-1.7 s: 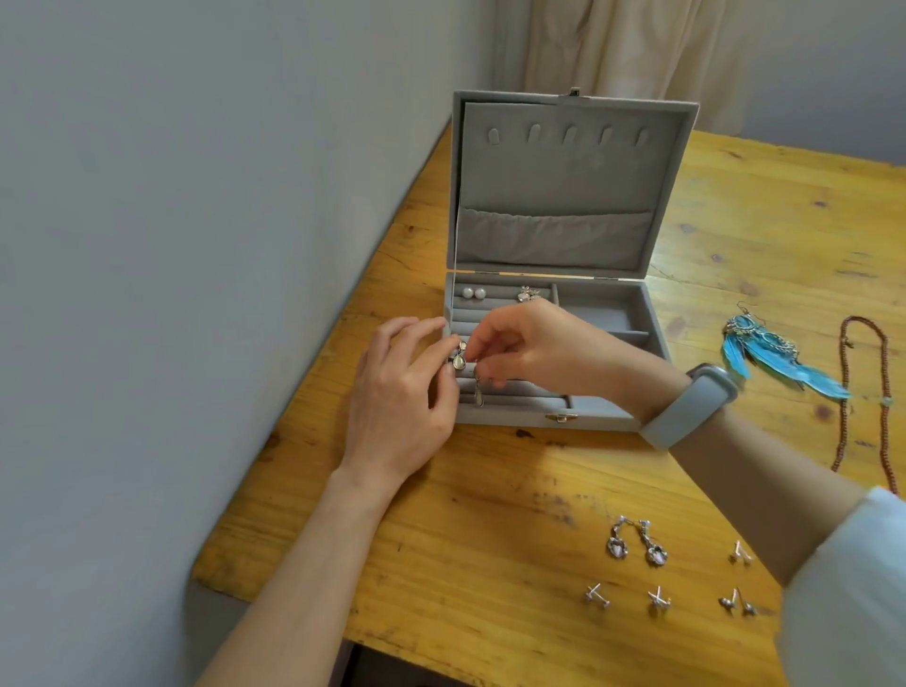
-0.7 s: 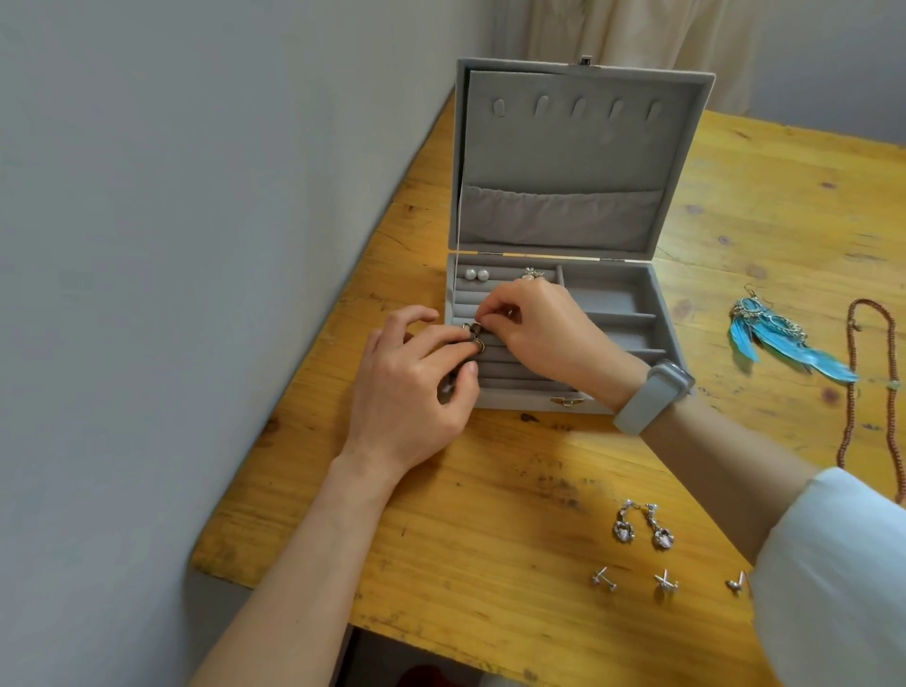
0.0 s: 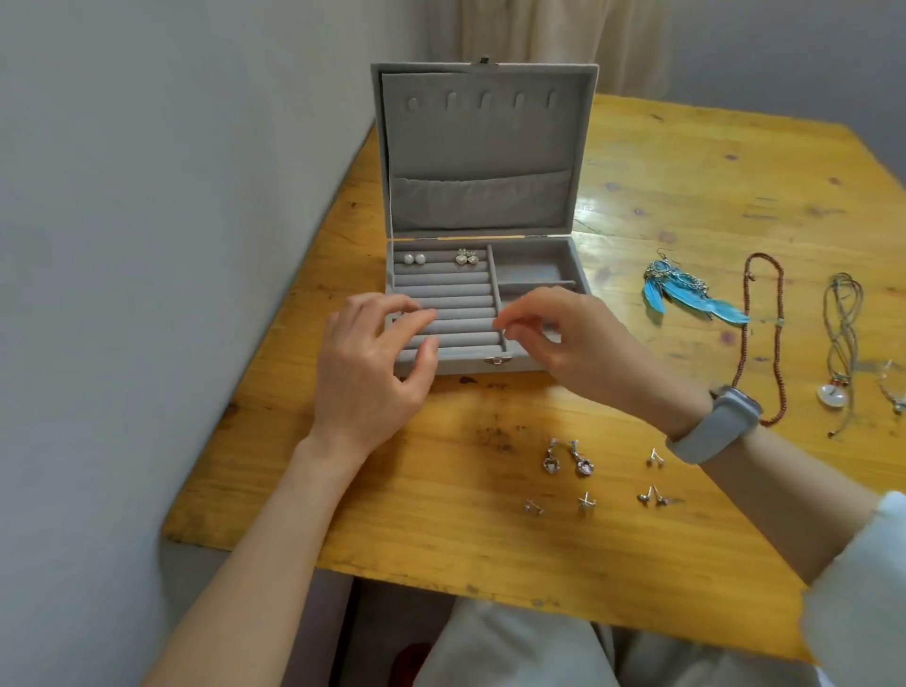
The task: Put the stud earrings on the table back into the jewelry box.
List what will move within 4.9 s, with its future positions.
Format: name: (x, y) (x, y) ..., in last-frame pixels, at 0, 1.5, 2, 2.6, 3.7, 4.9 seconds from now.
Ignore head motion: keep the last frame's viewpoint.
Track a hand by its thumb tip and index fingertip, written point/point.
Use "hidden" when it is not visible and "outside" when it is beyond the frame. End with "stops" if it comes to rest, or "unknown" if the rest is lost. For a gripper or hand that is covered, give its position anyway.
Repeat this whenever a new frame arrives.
silver crystal drop earring: (551, 459) (445, 337) (465, 327) hidden (481, 317) (482, 316)
silver crystal drop earring: (582, 460) (496, 342) (494, 320) stops
left hand: (429, 332)/(427, 312) (445, 319)/(455, 315) (472, 294)/(473, 295) (478, 286)/(481, 280) (476, 329)/(479, 307) (479, 329)/(474, 315)
right hand: (509, 323)/(489, 321) (490, 315)/(477, 316) (497, 287)/(483, 296) (512, 284)/(491, 281) (517, 320)/(497, 311) (516, 317)/(491, 301)

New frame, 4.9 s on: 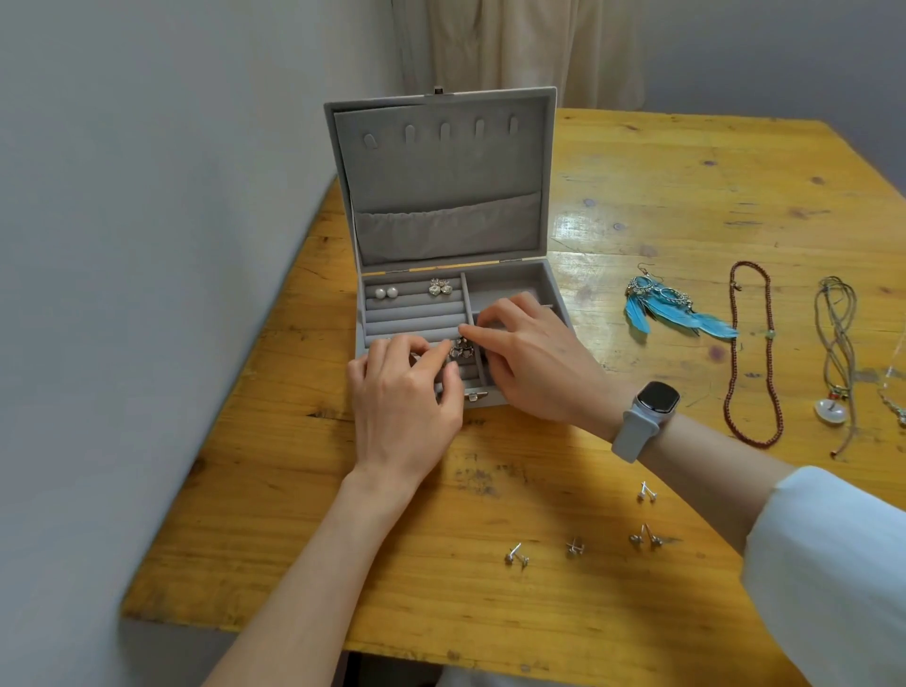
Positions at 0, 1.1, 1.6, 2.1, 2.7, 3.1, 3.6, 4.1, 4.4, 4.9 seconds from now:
small silver stud earring: (511, 554) (513, 553) hidden hidden hidden (372, 392) hidden hidden hidden hidden
small silver stud earring: (524, 559) (524, 548) hidden hidden hidden (379, 381) (385, 388) (384, 389) (382, 390) (389, 393)
left hand: (451, 365)/(448, 348) (524, 573)/(514, 544) (445, 455)/(455, 443) (382, 373)/(382, 363) (380, 407)/(379, 375) (373, 415)/(368, 379) (377, 422)/(372, 388) (374, 417)/(372, 388) (372, 418)/(372, 388) (396, 422)/(392, 383)
right hand: (491, 348)/(466, 331) (526, 541)/(531, 530) (519, 431)/(510, 425) (486, 387)/(477, 386) (434, 366)/(430, 364) (385, 375)/(383, 376) (421, 376)/(397, 379) (407, 381)/(391, 382) (411, 387)/(393, 385) (497, 403)/(477, 400)

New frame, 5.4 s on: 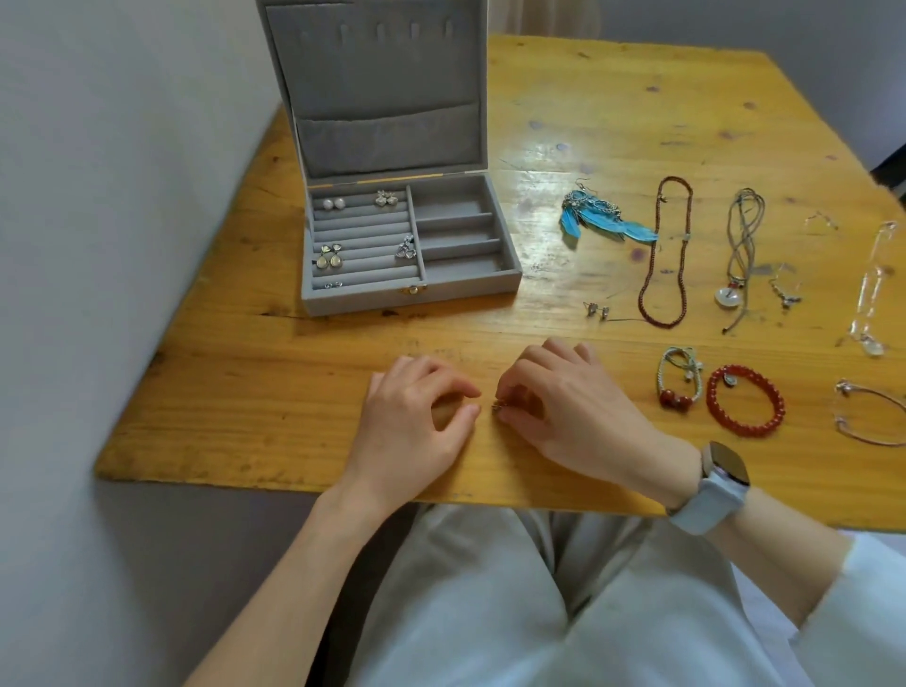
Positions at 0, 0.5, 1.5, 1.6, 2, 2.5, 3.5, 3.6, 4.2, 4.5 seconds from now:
small crystal stud earring: (478, 402) hidden hidden hidden (369, 280) stops
small crystal stud earring: (497, 407) hidden hidden hidden hidden (370, 279) (380, 278) stops
round-head stud earring: (568, 398) (568, 398) (568, 398) (568, 398) (568, 398) (568, 398) (568, 398) (568, 398) (575, 374) hidden
left hand: (480, 401)/(479, 394) (504, 400)/(507, 395) (376, 259)/(378, 266) (378, 260)/(376, 263) (361, 278)/(357, 264) (357, 296)/(362, 281) (398, 303)/(400, 276) (457, 327)/(459, 308) (567, 398)/(565, 389) (514, 336)/(522, 333)
right hand: (494, 408)/(496, 392) (543, 352)/(535, 346) (484, 293)/(473, 291) (482, 281)/(474, 278) (400, 267)/(398, 260) (376, 262)/(372, 267) (495, 269)/(473, 263) (525, 322)/(511, 320) (579, 367)/(572, 367) (542, 319)/(539, 320)

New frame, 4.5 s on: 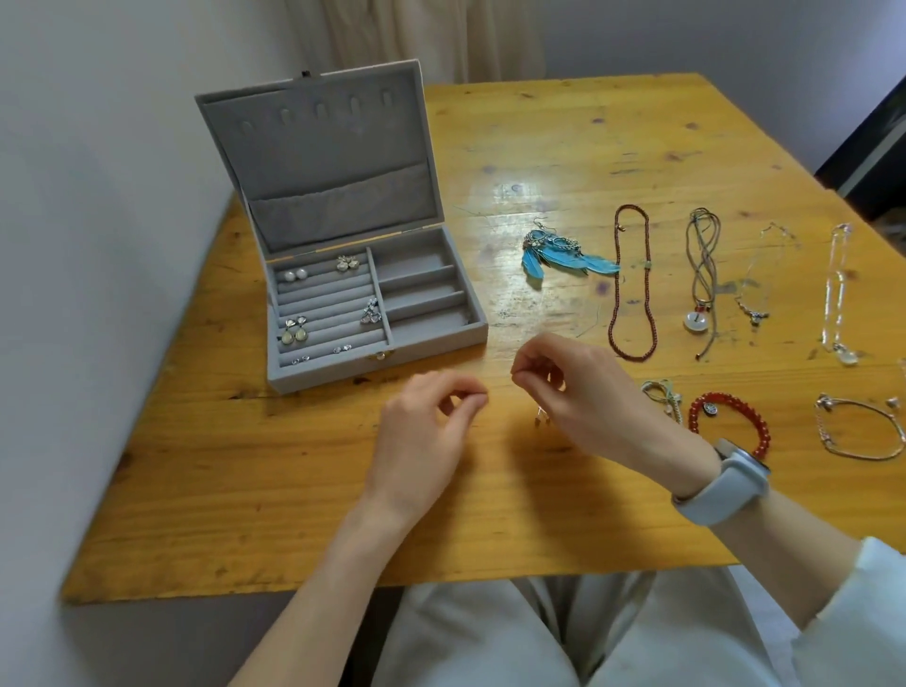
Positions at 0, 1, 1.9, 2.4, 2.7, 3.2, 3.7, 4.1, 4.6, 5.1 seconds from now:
blue gem stud earring: (563, 350) (563, 350) (563, 350) (563, 350) (563, 350) (562, 350) (561, 351) (484, 332) (396, 312) (318, 294)
left hand: (484, 394)/(492, 391) (380, 319)/(369, 322) (359, 357)/(365, 345) (360, 357)/(364, 342) (364, 360)/(364, 339) (370, 360)/(372, 329) (568, 338)/(564, 309) (530, 304)/(540, 297) (301, 280)/(306, 274) (304, 271)/(319, 274)
right hand: (511, 373)/(507, 375) (415, 313)/(415, 322) (379, 326)/(375, 339) (390, 322)/(380, 325) (397, 340)/(388, 346) (492, 313)/(476, 303) (570, 344)/(569, 337) (559, 290)/(553, 280) (440, 277)/(433, 271) (428, 282)/(421, 277)

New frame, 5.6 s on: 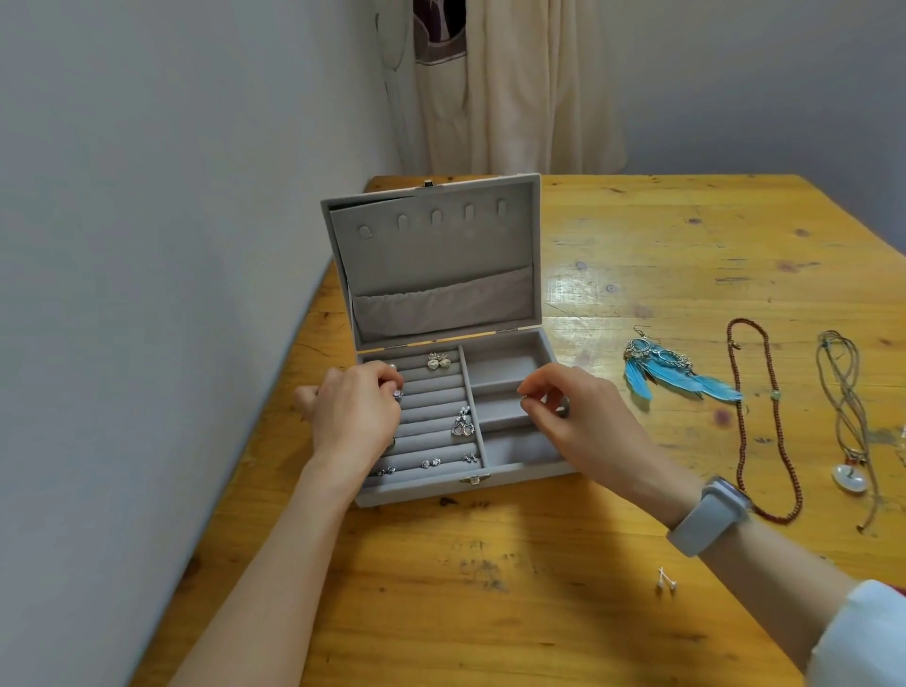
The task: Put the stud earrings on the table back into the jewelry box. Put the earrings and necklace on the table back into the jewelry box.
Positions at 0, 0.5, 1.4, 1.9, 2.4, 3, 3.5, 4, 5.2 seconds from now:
turquoise feather earring: (654, 364) (654, 364) (654, 364) (654, 364) (654, 364) (635, 364) (818, 330) (852, 388) (426, 253)
turquoise feather earring: (687, 380) (687, 380) (687, 380) (687, 380) (687, 380) (687, 380) (687, 380) (705, 373) (309, 258)
left hand: (384, 367)/(398, 368) (378, 405)/(393, 394) (386, 402)/(400, 386) (391, 403)/(403, 390) (477, 368)/(477, 343) (623, 367)/(604, 349) (624, 359)/(607, 342) (697, 357)/(673, 343) (329, 218)/(300, 202)
right hand: (521, 397)/(512, 389) (437, 372)/(432, 365) (417, 381)/(412, 364) (414, 382)/(410, 372) (560, 363)/(543, 357) (634, 325)/(630, 332) (793, 247)/(789, 249) (834, 308)/(806, 303) (429, 193)/(421, 203)

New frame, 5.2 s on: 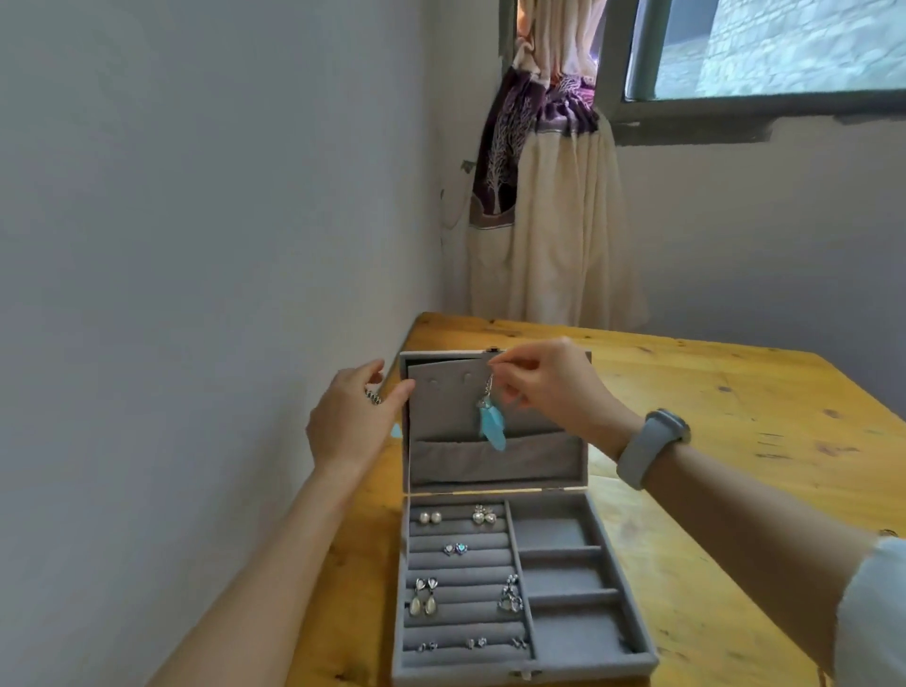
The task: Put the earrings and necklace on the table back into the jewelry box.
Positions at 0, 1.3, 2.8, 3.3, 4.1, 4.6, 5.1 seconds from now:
turquoise feather earring: (490, 414) hidden (456, 435) (458, 424) (446, 422) stops
turquoise feather earring: (382, 407) (387, 411) (394, 425) (421, 482) (400, 505) (520, 541) (624, 578)
left hand: (405, 372)/(379, 352) (413, 374)/(401, 354) (420, 387)/(399, 360) (436, 433)/(409, 398) (404, 485)/(421, 451) (489, 558)/(506, 528) (544, 542)/(555, 527)
right hand: (499, 363)/(489, 369) (443, 381)/(447, 377) (450, 432)/(460, 413) (482, 427)/(471, 423) (448, 499)/(434, 465) (534, 509)/(527, 507) (658, 552)/(632, 542)

